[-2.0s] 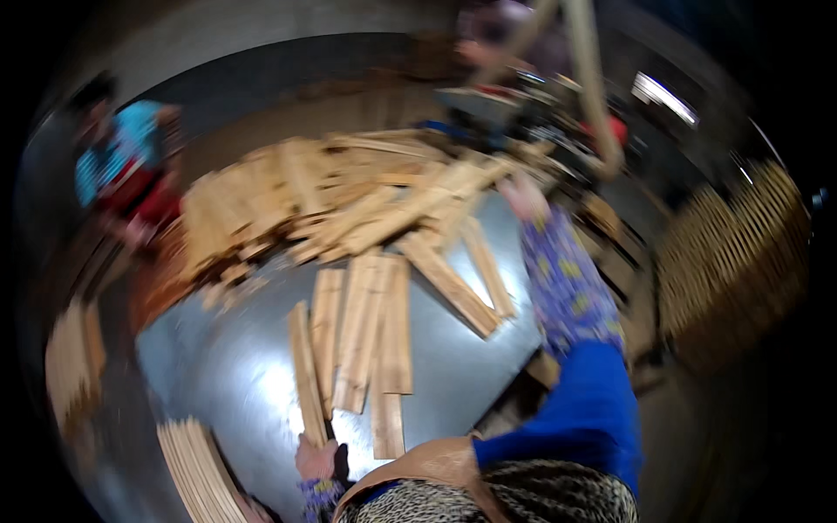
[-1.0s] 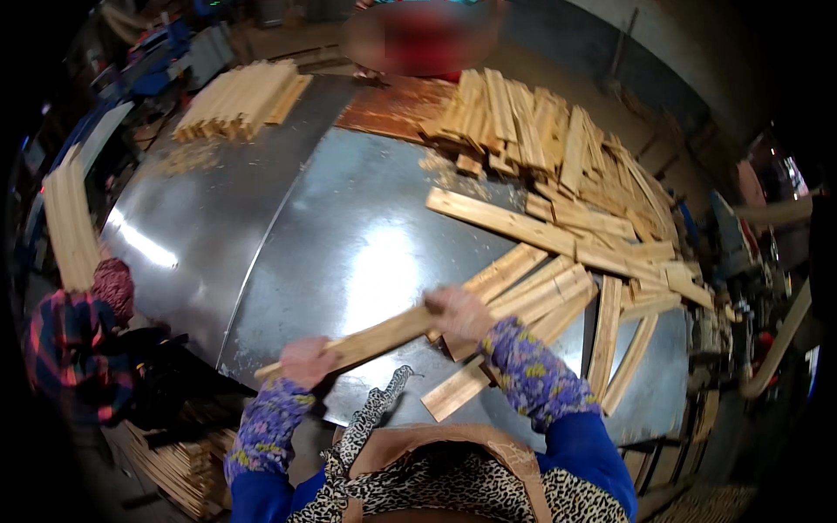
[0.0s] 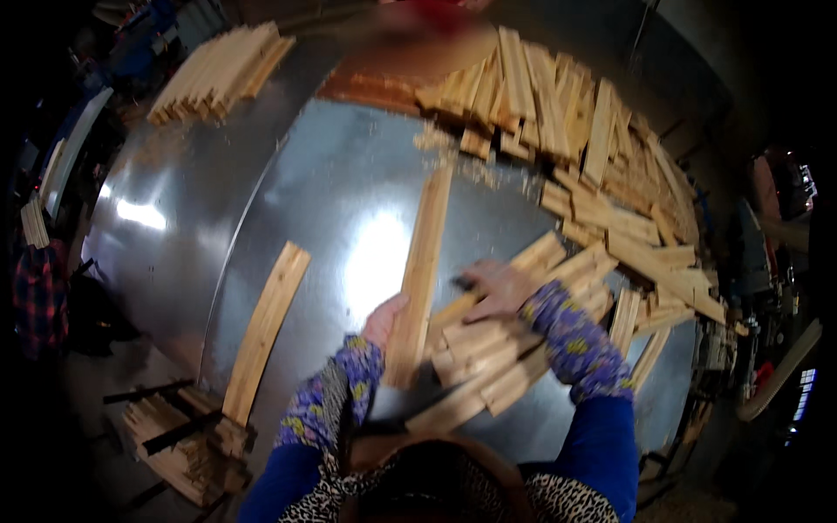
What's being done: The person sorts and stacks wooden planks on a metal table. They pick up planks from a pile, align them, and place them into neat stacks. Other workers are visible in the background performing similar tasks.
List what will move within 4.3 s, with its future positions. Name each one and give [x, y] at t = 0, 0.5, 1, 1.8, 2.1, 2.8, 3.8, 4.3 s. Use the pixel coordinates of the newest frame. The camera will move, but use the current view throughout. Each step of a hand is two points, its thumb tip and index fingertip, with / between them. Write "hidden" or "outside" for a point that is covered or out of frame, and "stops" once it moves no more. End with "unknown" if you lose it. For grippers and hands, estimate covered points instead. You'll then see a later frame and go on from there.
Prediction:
long pale wooden plank: [421, 272] [381, 314] [379, 289] [385, 287] [362, 304] [349, 313] stops
light wooden plank: [523, 322] [521, 316] [396, 285] [395, 288] [380, 297] [363, 318] stops
wide tan wooden plank: hidden [601, 241] [601, 241] [450, 194] [427, 249] [289, 88] stops
wide golden wooden plank: hidden hidden hidden [506, 213] [506, 213] [506, 213] [378, 212] [319, 136]
left hand: [403, 293]/[421, 301] [355, 334]/[359, 323] [394, 361]/[374, 341] [389, 360]/[375, 338] [378, 367]/[363, 344] [362, 382]/[350, 362] [367, 381]/[355, 357] [363, 377]/[358, 357]
right hand: [468, 317]/[461, 273] [535, 327]/[516, 289] [392, 302]/[411, 298] [493, 244]/[487, 241] [457, 313]/[451, 304] [429, 203]/[447, 169] [418, 229]/[411, 226] [470, 233]/[506, 216]

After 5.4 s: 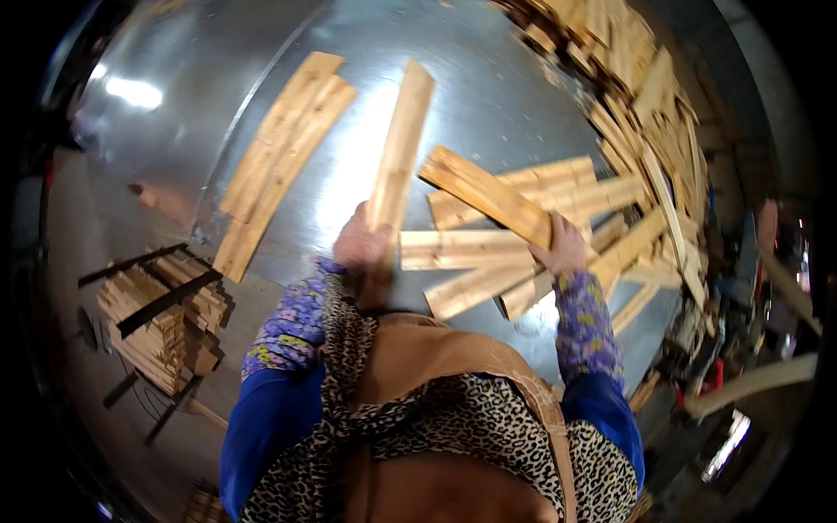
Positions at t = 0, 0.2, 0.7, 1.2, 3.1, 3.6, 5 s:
pale knotted wooden plank: [398, 170] [394, 176] [402, 177] [366, 136] [391, 137] [405, 123] [394, 153]
orange-toned wooden plank: [487, 196] [489, 162] [409, 174] [376, 136] [380, 161] [389, 143] [404, 153]
knotty tan wooden plank: [517, 187] [517, 187] [517, 187] [513, 183] [419, 157] [429, 140] [415, 164]
whitish wooden plank: hidden hidden hidden hidden [627, 132] [609, 137] [421, 156]
left hand: [387, 226]/[375, 203] [383, 215]/[381, 195] [395, 201]/[417, 204] [361, 223]/[332, 190] [369, 242]/[345, 205] [381, 236]/[354, 195] [380, 229]/[347, 193]
right hand: [532, 247]/[554, 210] [531, 225]/[535, 208] [438, 182]/[428, 182] [509, 198]/[501, 156] [634, 136]/[643, 147] [614, 164]/[623, 159] [391, 181]/[400, 166]

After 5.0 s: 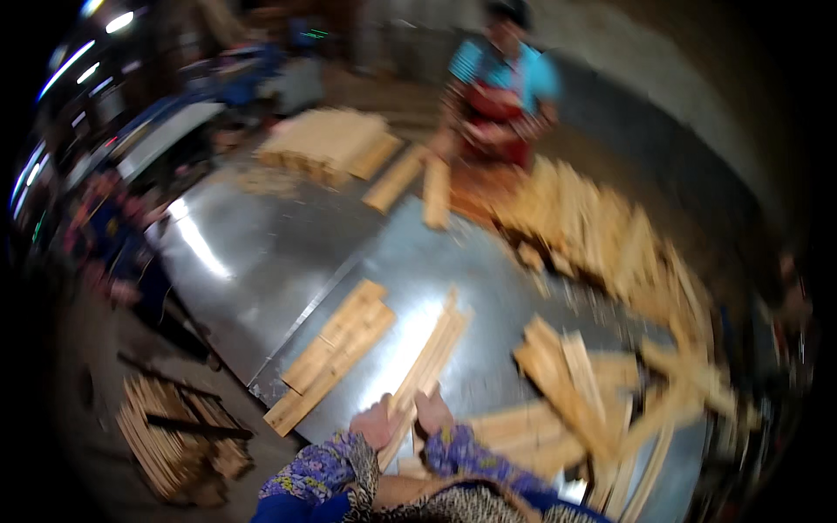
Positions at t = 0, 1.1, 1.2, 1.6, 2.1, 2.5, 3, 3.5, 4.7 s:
pale knotted wooden plank: [418, 366] [422, 357] [419, 364] [436, 349] [431, 350] [423, 361] [411, 384] [420, 355] [426, 356]
orange-toned wooden plank: [426, 370] [426, 367] [424, 375] [440, 360] [436, 365] [433, 369] [431, 365] [429, 362] [431, 369]
reddish-brown wooden plank: [562, 392] [509, 401] [485, 420] [514, 410] [776, 321] [536, 370] [427, 333] [413, 221] [413, 221]
streaked pale wooden plank: hidden [590, 417] [590, 417] [590, 417] [590, 417] [590, 417] [590, 417] hidden [528, 410]
left hand: [407, 422]/[382, 396] [410, 432]/[396, 395] [408, 435]/[394, 398] [413, 432]/[399, 389] [414, 437]/[403, 392] [422, 440]/[410, 399] [422, 440]/[409, 403] [415, 440]/[405, 404] [412, 436]/[402, 397]
right hand: [416, 390]/[424, 380] [518, 415]/[509, 411] [489, 440]/[479, 438] [498, 444]/[499, 444] [746, 354]/[741, 354] [538, 420]/[537, 415] [444, 376]/[442, 375] [511, 309]/[532, 291] [585, 329]/[552, 329]

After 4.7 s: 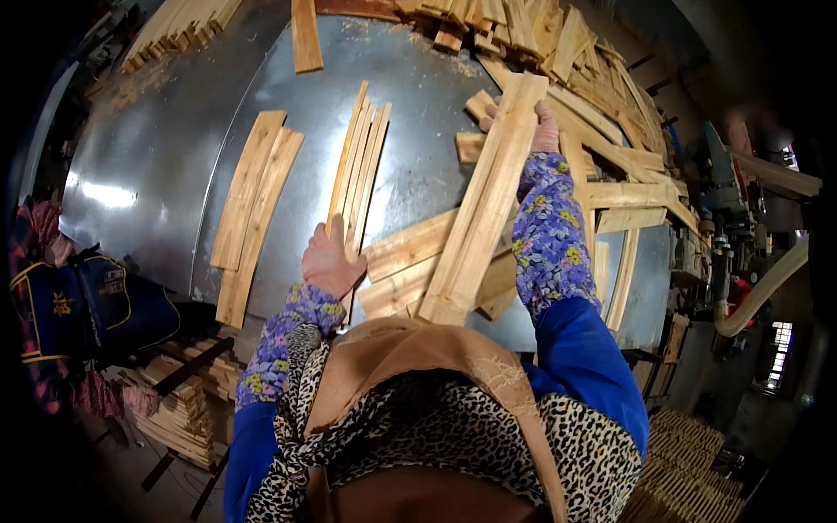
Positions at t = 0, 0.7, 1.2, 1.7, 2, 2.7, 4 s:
pale knotted wooden plank: [345, 163] [327, 170] [325, 169] [328, 166] [334, 163] [316, 172] [326, 173]
orange-toned wooden plank: [356, 177] [338, 178] [335, 179] [339, 177] [342, 174] [321, 186] hidden
knotty tan wooden plank: [365, 180] [346, 182] [343, 183] [345, 181] [350, 180] [328, 192] hidden
whitish wooden plank: [373, 180] [354, 182] [351, 184] [353, 183] [357, 182] [340, 193] [338, 205]
streaked pale wooden plank: [484, 199] [365, 222] [397, 198] [390, 145] [349, 3] outside outside
honey-colored wooden plank: hidden [564, 214] [564, 214] [564, 214] [564, 214] [537, 165] [351, 190]
left hand: [361, 262]/[334, 221] [332, 262]/[308, 229] [334, 268]/[307, 234] [336, 270]/[310, 237] [333, 266]/[310, 232] [317, 274]/[294, 237] [336, 276]/[311, 242]
right hand: [531, 101]/[490, 102] [360, 213]/[370, 209] [401, 223]/[401, 223] [395, 177]/[391, 167] [372, 49]/[387, 43] [555, 219]/[572, 186] [363, 230]/[358, 216]

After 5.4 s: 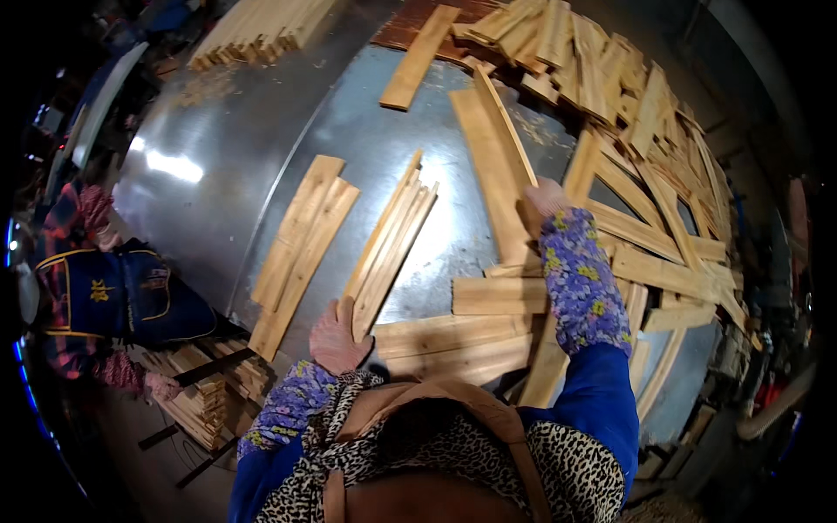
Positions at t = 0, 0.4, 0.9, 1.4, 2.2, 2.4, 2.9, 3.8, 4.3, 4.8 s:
pale knotted wooden plank: [381, 229] [382, 227] [360, 227] [335, 224] [340, 220] [342, 219] [340, 222] [337, 218] [340, 238] [340, 242]
orange-toned wooden plank: [388, 245] [390, 243] [369, 241] [345, 238] [351, 232] [352, 231] [346, 239] [346, 234] hidden hidden
knotty tan wooden plank: [395, 251] [396, 249] [377, 246] [353, 242] [357, 236] [360, 235] [353, 245] [354, 239] hidden hidden
whitish wooden plank: [402, 256] [403, 253] [383, 251] [359, 245] [364, 238] [367, 238] [361, 247] [362, 242] [357, 261] [355, 257]
broad yellowish wooden plank: [505, 128] [474, 209] [420, 122] [378, 55] stops
smooth yellowish wooden plank: [490, 177] [490, 177] [490, 177] [490, 177] [404, 128] [397, 54] [388, 36] stops
golden wooden plank: [579, 177] [579, 177] [579, 177] [579, 177] [579, 177] [579, 177] [526, 162] [428, 214] [359, 199] [280, 245]
left hand: [368, 336]/[349, 297] [367, 329]/[346, 290] [348, 328]/[329, 296] [335, 317]/[322, 298] [336, 323]/[322, 293] [334, 316]/[326, 300] [337, 324]/[315, 291] [339, 320]/[318, 287] [349, 321]/[324, 285] [350, 325]/[329, 294]
right hand: [524, 193]/[525, 184] [486, 253]/[483, 233] [437, 151]/[435, 146] [441, 185]/[451, 167] [431, 172]/[445, 163] [424, 79]/[447, 72] [501, 208]/[538, 195] [438, 266]/[436, 246] [440, 246]/[424, 229] [323, 224]/[294, 206]

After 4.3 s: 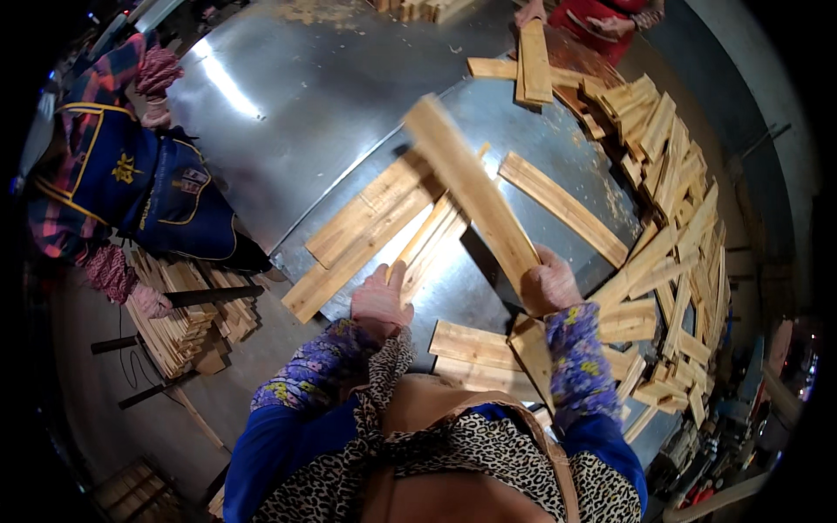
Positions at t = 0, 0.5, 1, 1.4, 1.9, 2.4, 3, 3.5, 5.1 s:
pale knotted wooden plank: [432, 225] [431, 224] [436, 211] [428, 202] [426, 203] [438, 207] [442, 208] [434, 210] [457, 207]
orange-toned wooden plank: hidden hidden hidden [429, 217] [425, 215] [437, 223] [443, 223] [439, 225] [453, 219]
knotty tan wooden plank: hidden hidden hidden [437, 225] [433, 223] [443, 231] [449, 229] [447, 232] [462, 225]
whitish wooden plank: [439, 254] [441, 246] [442, 238] [445, 234] [445, 229] [451, 237] [456, 234] [453, 236] [473, 227]
golden wooden plank: [476, 200] [369, 206] [357, 230] [370, 236] stops
light tan wooden plank: [634, 271] [634, 271] [634, 271] [634, 271] [645, 259] [586, 277] [453, 244] [453, 242] [485, 225]
brown-streaked wooden plank: [564, 208] [564, 208] [564, 208] [564, 208] [564, 208] [564, 208] [550, 193] [532, 233] [502, 237]
left hand: [408, 307]/[396, 263] [412, 311]/[401, 274] [409, 312]/[398, 276] [395, 298]/[383, 259] [388, 293]/[376, 260] [401, 301]/[389, 258] [407, 312]/[388, 266] [409, 310]/[389, 264] [525, 289]/[521, 291]
right hand: [529, 272]/[516, 250] [418, 205]/[390, 174] [396, 237]/[355, 212] [527, 186]/[536, 144] [601, 277]/[620, 279] [563, 313]/[570, 294] [555, 222]/[565, 188] [551, 219]/[529, 220] [581, 299]/[586, 294]

